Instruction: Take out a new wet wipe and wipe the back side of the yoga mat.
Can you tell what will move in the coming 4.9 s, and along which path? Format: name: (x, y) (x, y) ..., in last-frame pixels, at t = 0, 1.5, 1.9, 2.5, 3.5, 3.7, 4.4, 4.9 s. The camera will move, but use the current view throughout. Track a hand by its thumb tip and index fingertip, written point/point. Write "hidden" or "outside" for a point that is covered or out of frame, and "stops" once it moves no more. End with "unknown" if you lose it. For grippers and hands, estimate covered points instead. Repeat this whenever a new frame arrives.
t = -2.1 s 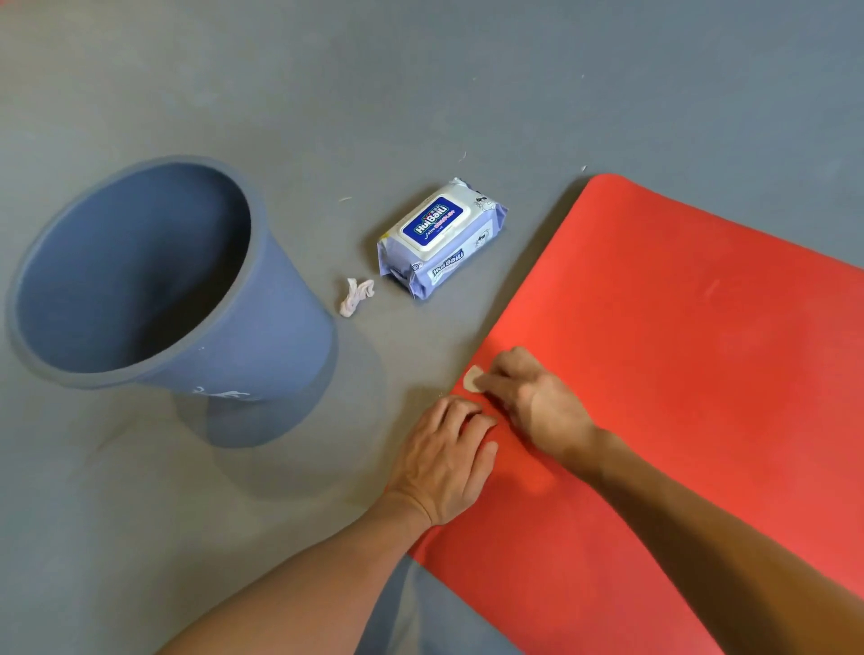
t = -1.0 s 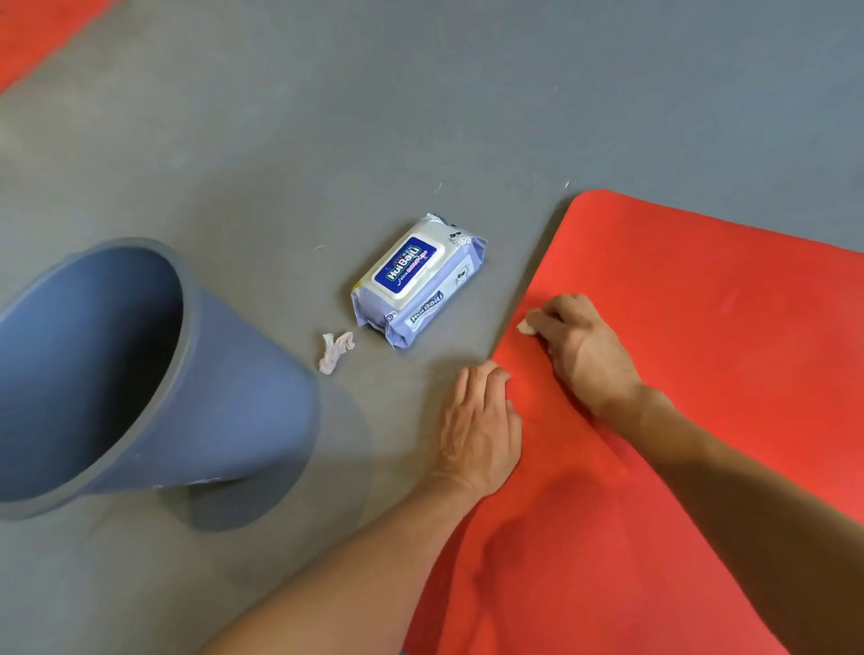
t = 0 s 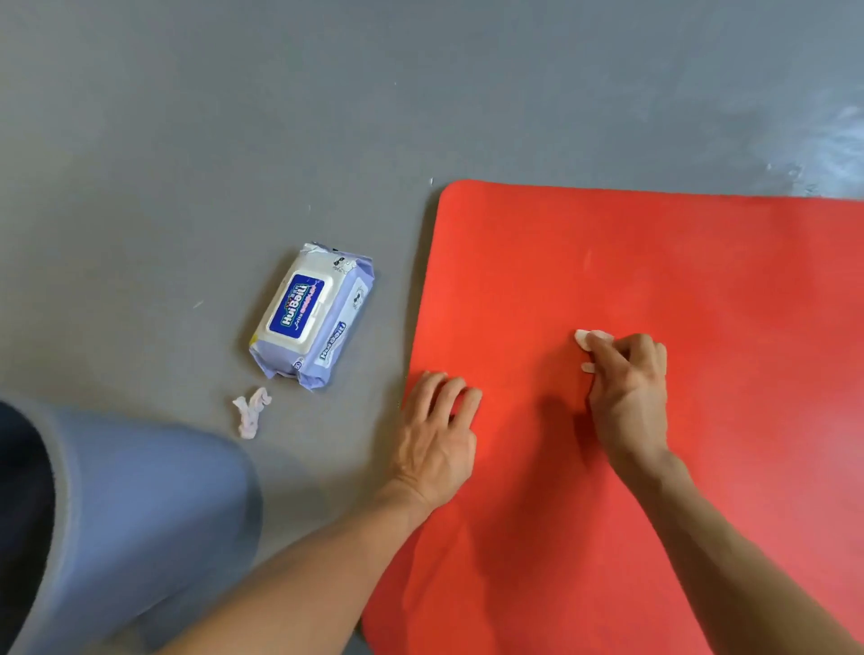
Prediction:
wadded white wet wipe: (590, 342) (476, 460) (598, 345) (612, 316) (467, 347) (594, 304) (483, 320) (422, 353)
left hand: (458, 423)/(469, 390) (456, 438)/(461, 393) (460, 377)/(453, 358) (451, 373)/(445, 352) (453, 379)/(449, 347) (451, 381)/(445, 353) (424, 389)/(425, 363) (414, 382)/(418, 371)
right hand: (605, 364)/(584, 332) (484, 473)/(473, 457) (599, 349)/(602, 360) (610, 333)/(604, 324) (484, 359)/(469, 339) (601, 322)/(591, 302) (490, 345)/(477, 323) (439, 362)/(424, 344)

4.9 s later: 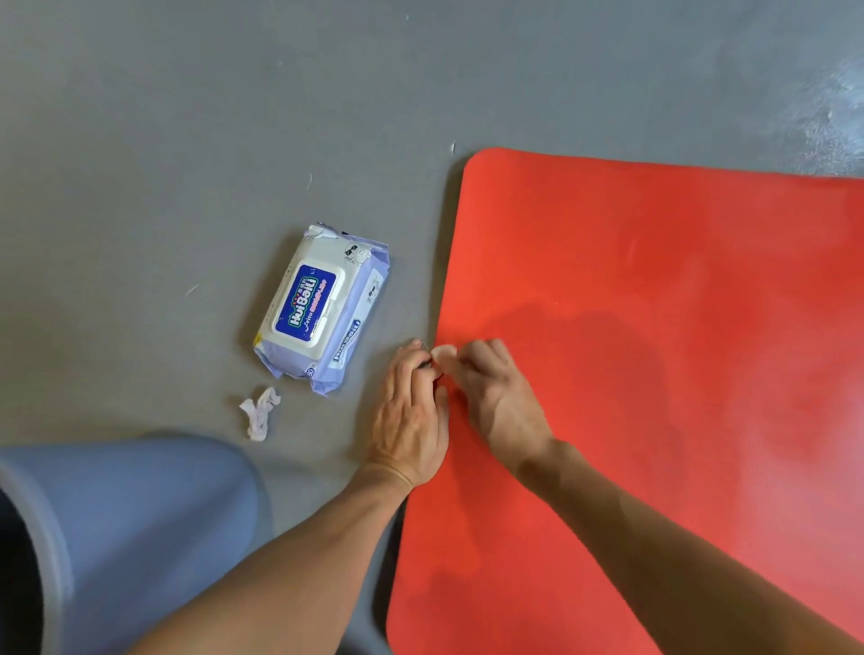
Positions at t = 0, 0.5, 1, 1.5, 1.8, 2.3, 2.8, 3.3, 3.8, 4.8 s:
wadded white wet wipe: (444, 355) (437, 353) (441, 346) (473, 321) (555, 300) (585, 293) (612, 281) (624, 254) (626, 224) (534, 231)
left hand: (433, 384)/(437, 370) (432, 380)/(437, 376) (444, 390)/(436, 378) (442, 391)/(435, 377) (441, 392)/(433, 375) (442, 392)/(434, 374) (439, 392)/(433, 377) (482, 344)/(481, 319) (481, 344)/(480, 319) (478, 342)/(458, 318)
right hand: (464, 366)/(446, 346) (457, 362)/(437, 355) (459, 358)/(440, 348) (482, 333)/(480, 328) (551, 332)/(547, 309) (570, 307)/(561, 309) (612, 282)/(613, 298) (604, 265)/(630, 283) (633, 236)/(624, 222) (538, 241)/(527, 234)

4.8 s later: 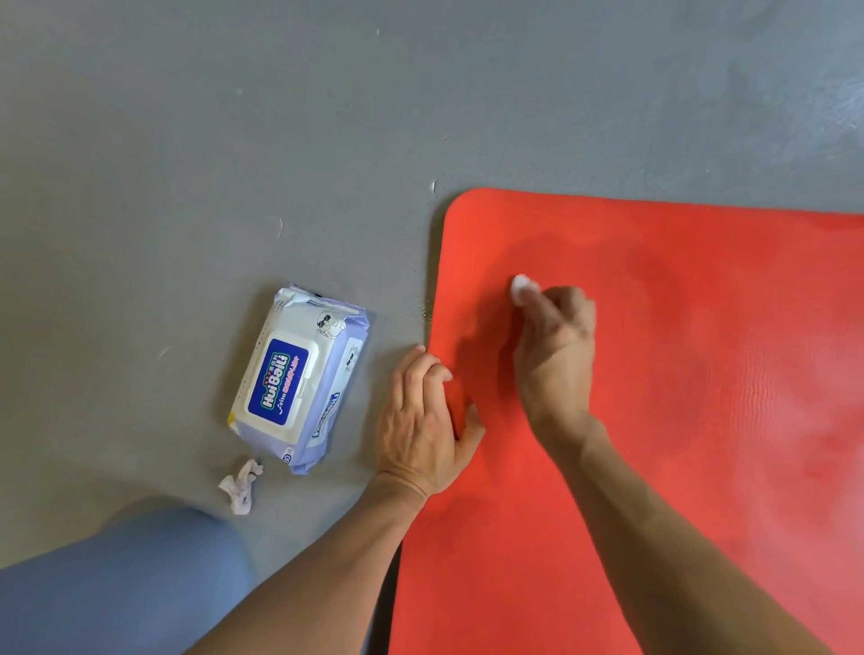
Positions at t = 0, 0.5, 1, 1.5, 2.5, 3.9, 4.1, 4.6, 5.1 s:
wadded white wet wipe: (522, 289) (472, 307) (424, 337) (446, 290) (556, 181) (552, 435) (555, 501) outside outside
left hand: (467, 405)/(445, 377) (463, 403)/(440, 376) (466, 404)/(438, 369) (465, 403)/(438, 370) (465, 402)/(440, 371) (468, 406)/(456, 379) (500, 541)/(499, 486) outside/(520, 617) outside/(519, 633)
right hand: (527, 301)/(516, 291) (488, 319)/(470, 303) (443, 347)/(421, 334) (465, 287)/(448, 278) (563, 193)/(557, 193) (564, 445)/(544, 434) (573, 516)/(548, 491) outside outside

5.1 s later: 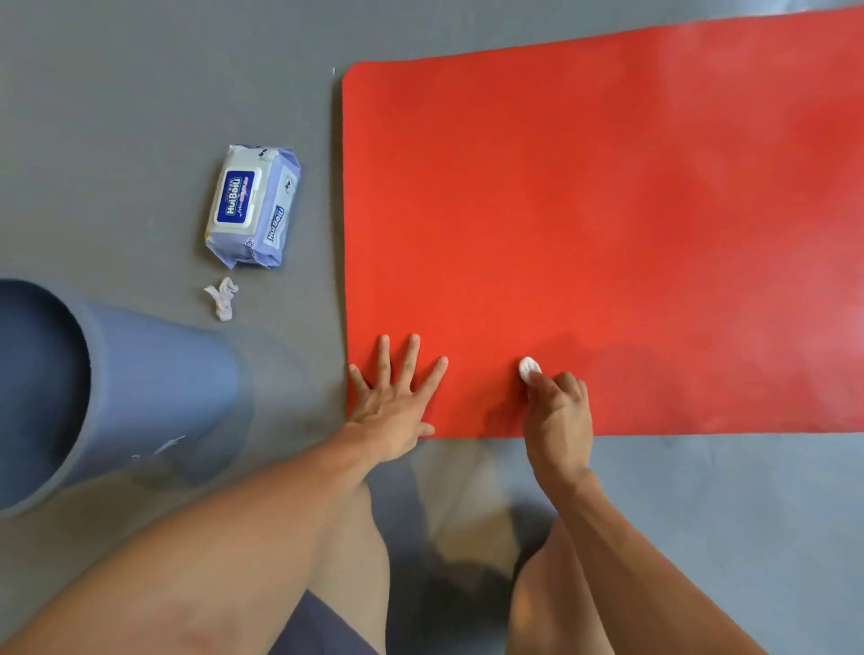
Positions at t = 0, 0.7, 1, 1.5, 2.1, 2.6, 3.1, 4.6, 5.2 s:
wadded white wet wipe: (529, 369) (439, 408) (545, 372) (512, 353) (454, 352) (492, 318) (528, 282) (457, 315) (470, 303)
left hand: (430, 427)/(439, 358) (421, 425)/(439, 360) (430, 428)/(441, 359) (430, 432)/(441, 357) (433, 429)/(440, 354) (462, 401)/(444, 302) (461, 398)/(443, 306) (461, 399)/(443, 303) (468, 324)/(483, 311)
right hand: (532, 372)/(528, 371) (438, 430)/(439, 415) (519, 380)/(540, 401) (516, 376)/(509, 359) (468, 378)/(456, 342) (505, 333)/(498, 314) (542, 296)/(528, 283) (466, 334)/(451, 328) (544, 313)/(565, 271)

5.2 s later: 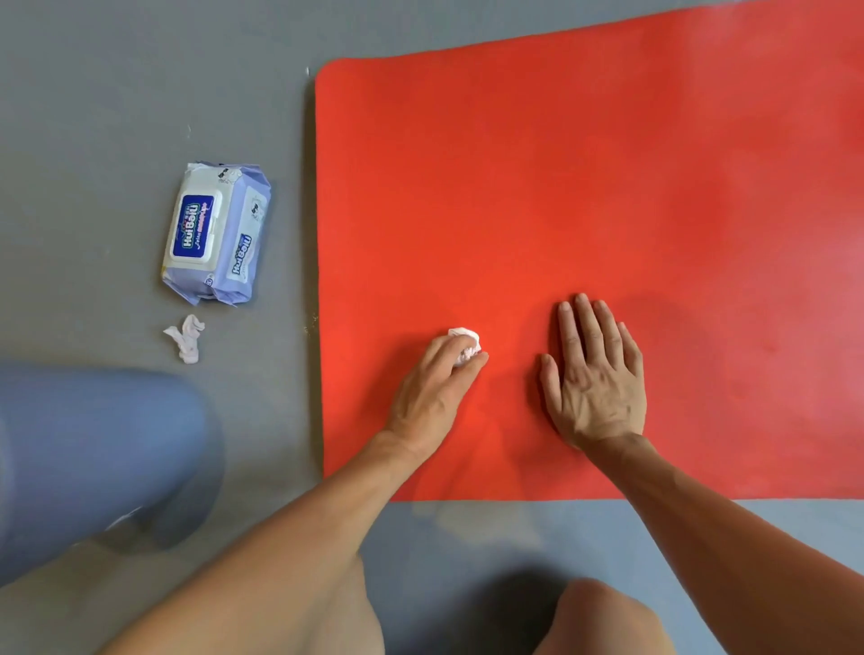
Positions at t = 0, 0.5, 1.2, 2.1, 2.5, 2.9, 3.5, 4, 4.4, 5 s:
wadded white wet wipe: (466, 344) (514, 351) (426, 276) (433, 260) (488, 270) (545, 297) (442, 228) (451, 200) (471, 217) (484, 189)
left hand: (464, 370)/(481, 353) (506, 362)/(516, 352) (415, 286)/(425, 275) (430, 268)/(434, 266) (476, 271)/(485, 270) (537, 300)/(543, 302) (435, 233)/(445, 226) (444, 208)/(452, 204) (469, 217)/(474, 220) (475, 193)/(484, 194)
right hand: (551, 355)/(576, 306) (562, 354)/(577, 308) (568, 333)/(574, 288) (566, 322)/(575, 275) (581, 272)/(589, 228) (583, 269)/(590, 227) (571, 274)/(585, 220) stops

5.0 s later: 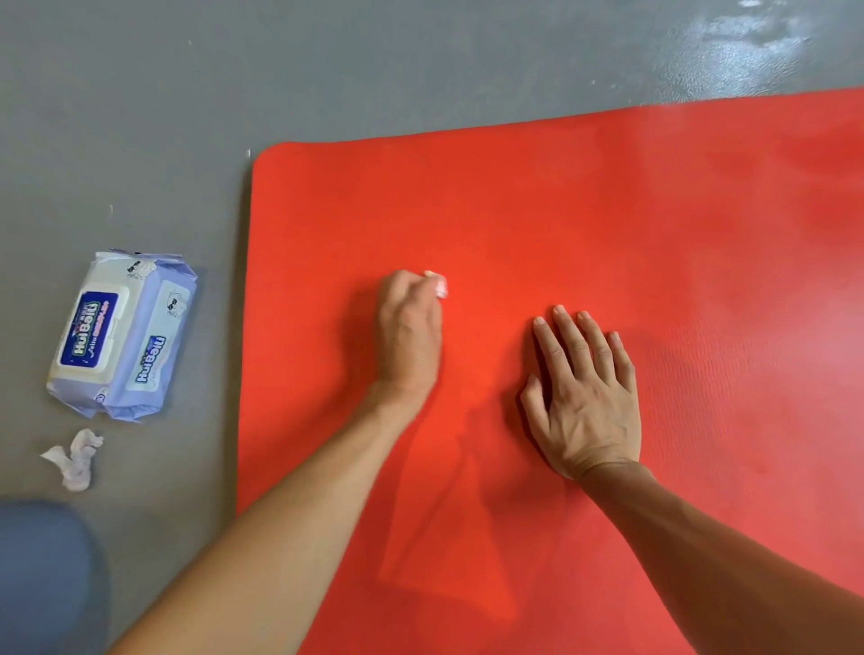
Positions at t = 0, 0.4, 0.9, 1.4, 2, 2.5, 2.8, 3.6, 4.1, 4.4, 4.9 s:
wadded white wet wipe: (436, 284) (404, 257) (455, 285) (492, 312) (524, 316) (512, 308) (476, 266) (387, 199) (423, 199) (420, 207) (424, 159)
left hand: (425, 288)/(436, 288) (390, 261)/(401, 256) (436, 288)/(450, 281) (477, 307)/(490, 305) (522, 316)/(530, 314) (505, 312)/(512, 304) (467, 260)/(475, 263) (372, 196)/(381, 199) (407, 200)/(417, 199) (412, 207)/(422, 208) (409, 158)/(420, 156)
right hand: (538, 374)/(550, 318) (537, 372)/(548, 317) (537, 376)/(549, 320) (546, 296)/(551, 244) (542, 292)/(542, 244) stops

